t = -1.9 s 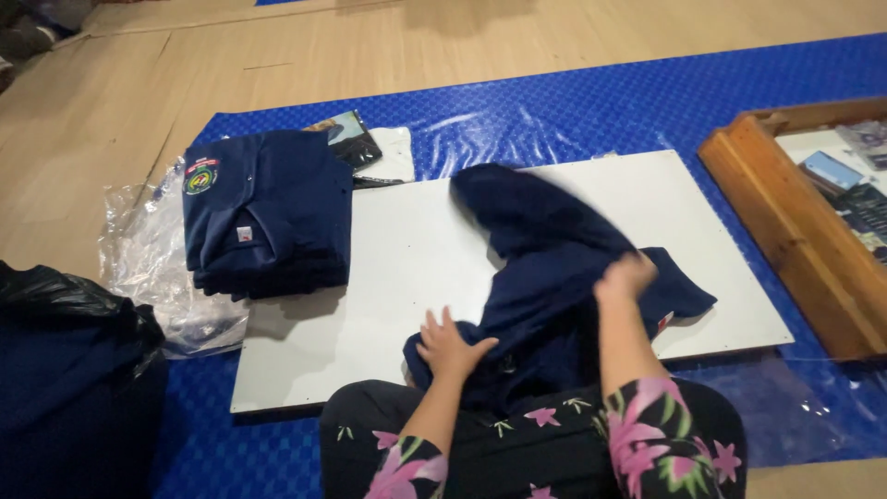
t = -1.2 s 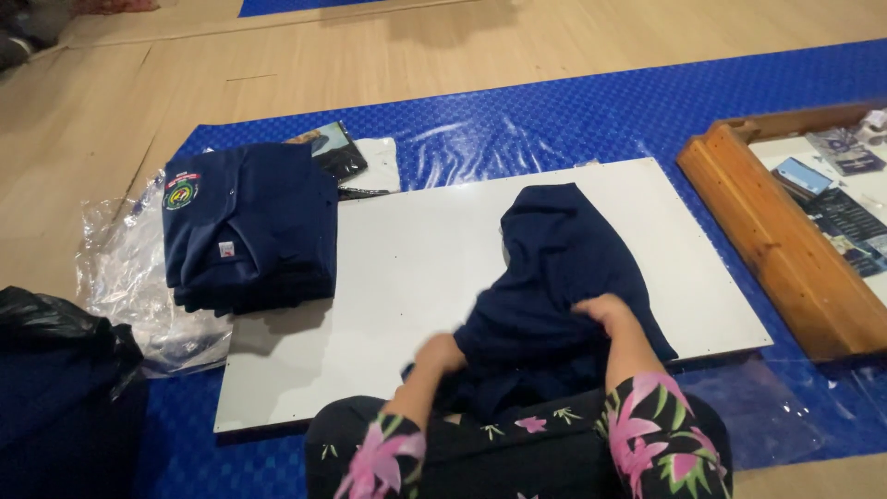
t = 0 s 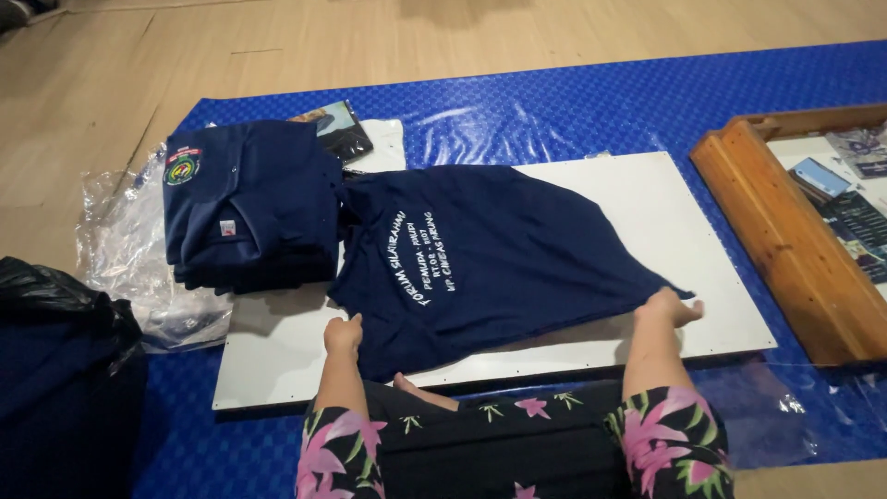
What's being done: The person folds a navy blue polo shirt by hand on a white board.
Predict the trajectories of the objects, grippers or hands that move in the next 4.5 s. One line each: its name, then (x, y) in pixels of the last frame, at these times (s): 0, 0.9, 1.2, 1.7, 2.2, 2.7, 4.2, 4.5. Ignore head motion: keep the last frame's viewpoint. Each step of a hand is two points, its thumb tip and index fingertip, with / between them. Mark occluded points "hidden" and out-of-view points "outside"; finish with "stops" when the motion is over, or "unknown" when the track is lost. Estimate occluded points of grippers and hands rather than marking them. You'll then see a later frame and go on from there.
navy blue polo shirt with white lettering: (492, 263) (477, 273) (477, 270) (474, 270) (472, 270) (477, 277) (528, 185) (527, 220)
left hand: (358, 314)/(345, 322) (334, 324)/(329, 333) (333, 324)/(326, 333) (334, 325)/(326, 333) (333, 325)/(325, 332) (319, 327)/(311, 334) (304, 163)/(308, 147) (302, 220)/(311, 213)
right hand: (659, 281)/(698, 293) (658, 312)/(662, 310) (643, 311)/(659, 313) (648, 332)/(667, 332) (635, 330)/(652, 338) (666, 333)/(674, 335) (742, 171)/(742, 142) (753, 243)/(758, 232)

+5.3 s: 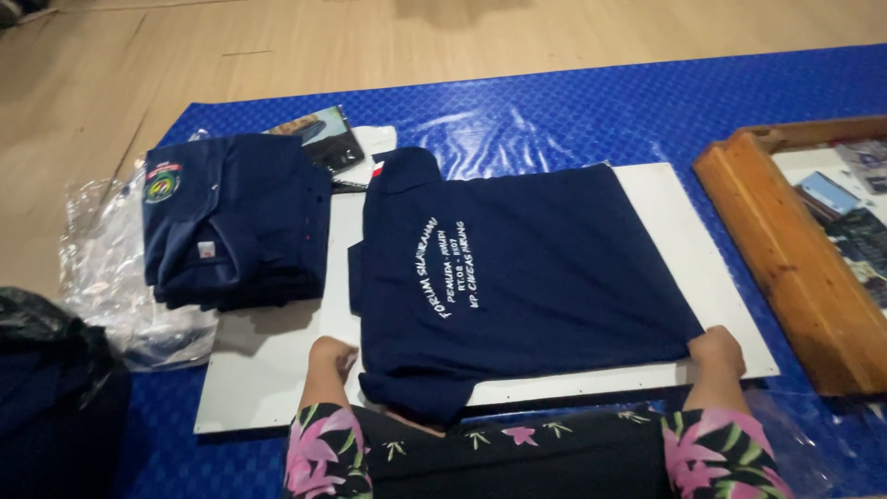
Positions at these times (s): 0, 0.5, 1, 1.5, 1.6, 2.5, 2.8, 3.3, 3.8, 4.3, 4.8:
navy blue polo shirt with white lettering: (516, 277) (522, 290) (503, 282) (491, 271) (490, 268) (497, 280) (502, 276) (499, 265) stops
left hand: (354, 351)/(343, 359) (351, 305)/(355, 313) (362, 319)/(347, 343) (338, 341)/(337, 332) (358, 335)/(354, 331) (379, 399)/(384, 387) (371, 355)/(381, 347) (343, 298)/(342, 289) (322, 327)/(321, 327) (355, 330)/(345, 340) (341, 295)/(337, 295)
right hand: (699, 342)/(707, 334) (684, 342)/(701, 326) (670, 348)/(690, 323) (673, 353)/(682, 346) (671, 346)/(676, 336) (662, 379)/(659, 372) (667, 347)/(664, 342) (676, 310)/(683, 296) (672, 312)/(687, 312) (664, 313)/(675, 313) (669, 318)/(674, 323)

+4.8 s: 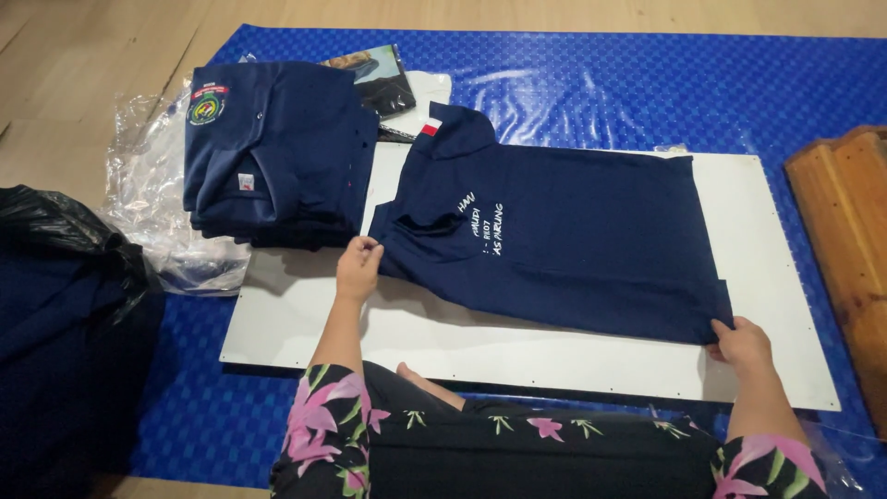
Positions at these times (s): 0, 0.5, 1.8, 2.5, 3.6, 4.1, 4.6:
navy blue polo shirt with white lettering: (547, 236) (548, 250) (547, 258) (555, 270) (569, 276) (569, 269) (565, 266)
left hand: (379, 249)/(375, 248) (382, 294)/(376, 299) (382, 294)/(372, 288) (392, 307)/(384, 308) (407, 253)/(427, 278) (416, 273)/(416, 275) (415, 277)/(406, 268)
right hand: (717, 324)/(721, 330) (727, 317)/(738, 338) (734, 321)/(740, 333) (699, 299)/(699, 285) (473, 277)/(472, 274) (495, 288)/(498, 300) (492, 297)/(504, 295)

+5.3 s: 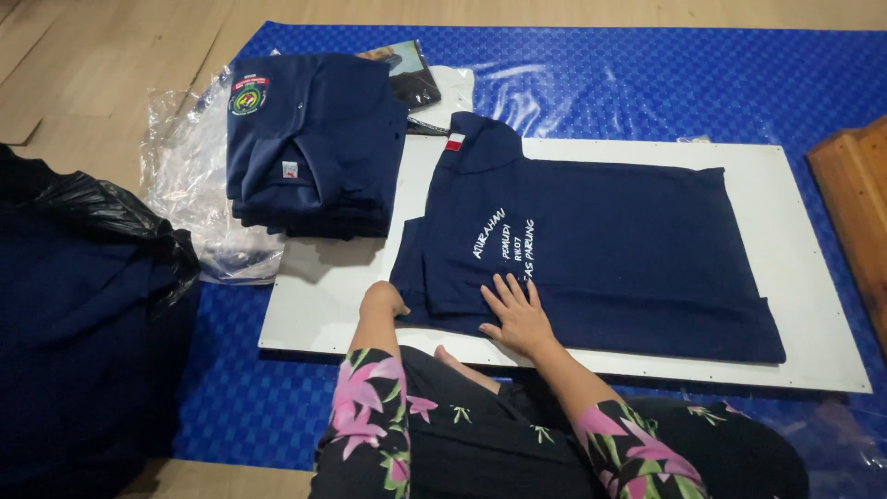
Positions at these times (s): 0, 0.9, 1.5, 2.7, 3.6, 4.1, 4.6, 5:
navy blue polo shirt with white lettering: (582, 254) (586, 264) (570, 258) (565, 256) (569, 294) (561, 306) (570, 331) (557, 335)
left hand: (406, 310)/(393, 303) (492, 303)/(487, 267) (399, 269)/(381, 259) (407, 294)/(385, 293) (448, 253)/(441, 236) (449, 245)/(421, 223) (436, 215)/(430, 210) (405, 249)/(411, 242)
right hand: (478, 326)/(482, 287) (617, 287)/(633, 260) (763, 329)/(777, 323) (750, 316)/(770, 320) (715, 282)/(732, 268) (695, 255)/(708, 240) (699, 239)/(687, 230) (735, 270)/(736, 276)

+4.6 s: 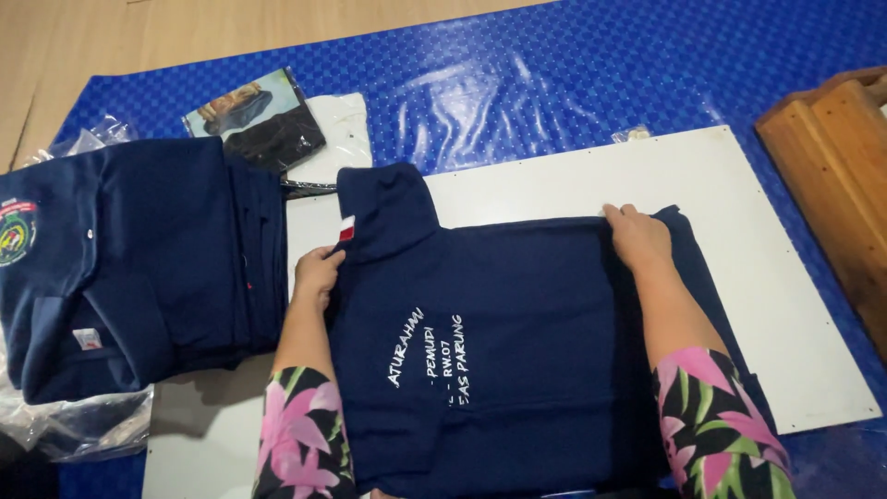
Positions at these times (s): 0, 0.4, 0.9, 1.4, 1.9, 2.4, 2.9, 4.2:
navy blue polo shirt with white lettering: (513, 347) (497, 359) (498, 339) (495, 342) (510, 346) (526, 346) (518, 353) (527, 343)
left hand: (347, 252)/(341, 246) (318, 301)/(324, 290) (321, 312)/(327, 304) (323, 299)/(322, 294) (297, 289)/(306, 289) (338, 288)/(339, 274) (332, 295)/(336, 282) (316, 282)/(312, 290)
right hand: (622, 222)/(609, 213) (661, 251)/(663, 257) (682, 284)/(679, 287) (654, 283)/(659, 267) (624, 289)/(647, 254) (486, 260)/(490, 253) (444, 272)/(436, 271) (507, 286)/(524, 256)

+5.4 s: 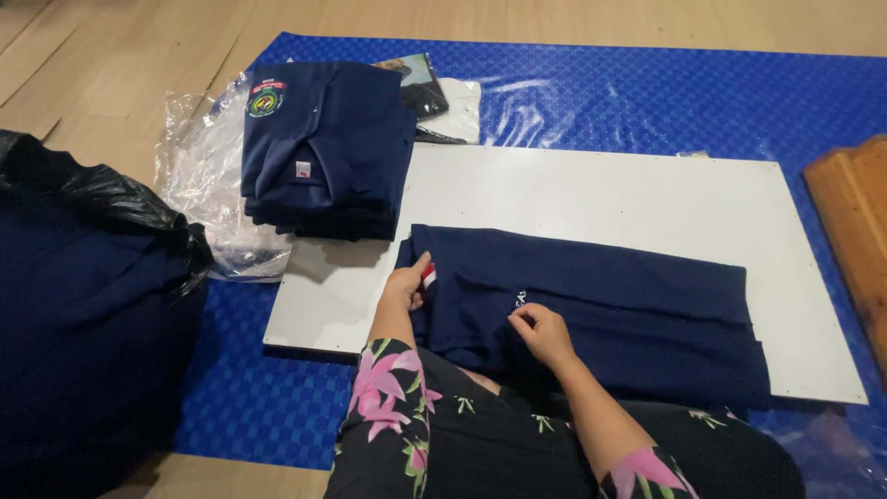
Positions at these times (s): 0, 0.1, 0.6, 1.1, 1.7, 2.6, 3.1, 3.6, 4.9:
navy blue polo shirt with white lettering: (582, 316) (583, 316) (579, 320) (578, 317) (577, 309) (590, 332) (585, 328) (581, 319) (544, 315)
left hand: (434, 258)/(421, 279) (441, 258)/(424, 277) (433, 282)/(410, 267) (431, 284)/(405, 272) (416, 314)/(398, 295) (435, 289)/(426, 289) (424, 279)/(414, 281) (475, 274)/(460, 250) (477, 285)/(456, 252)
right hand: (508, 318)/(510, 318) (502, 326)/(503, 313) (505, 344)/(502, 341) (505, 362)/(493, 344) (500, 343)/(491, 327) (490, 286)/(507, 271) (492, 285)/(501, 262) (490, 286)/(506, 258) (703, 301)/(732, 285)

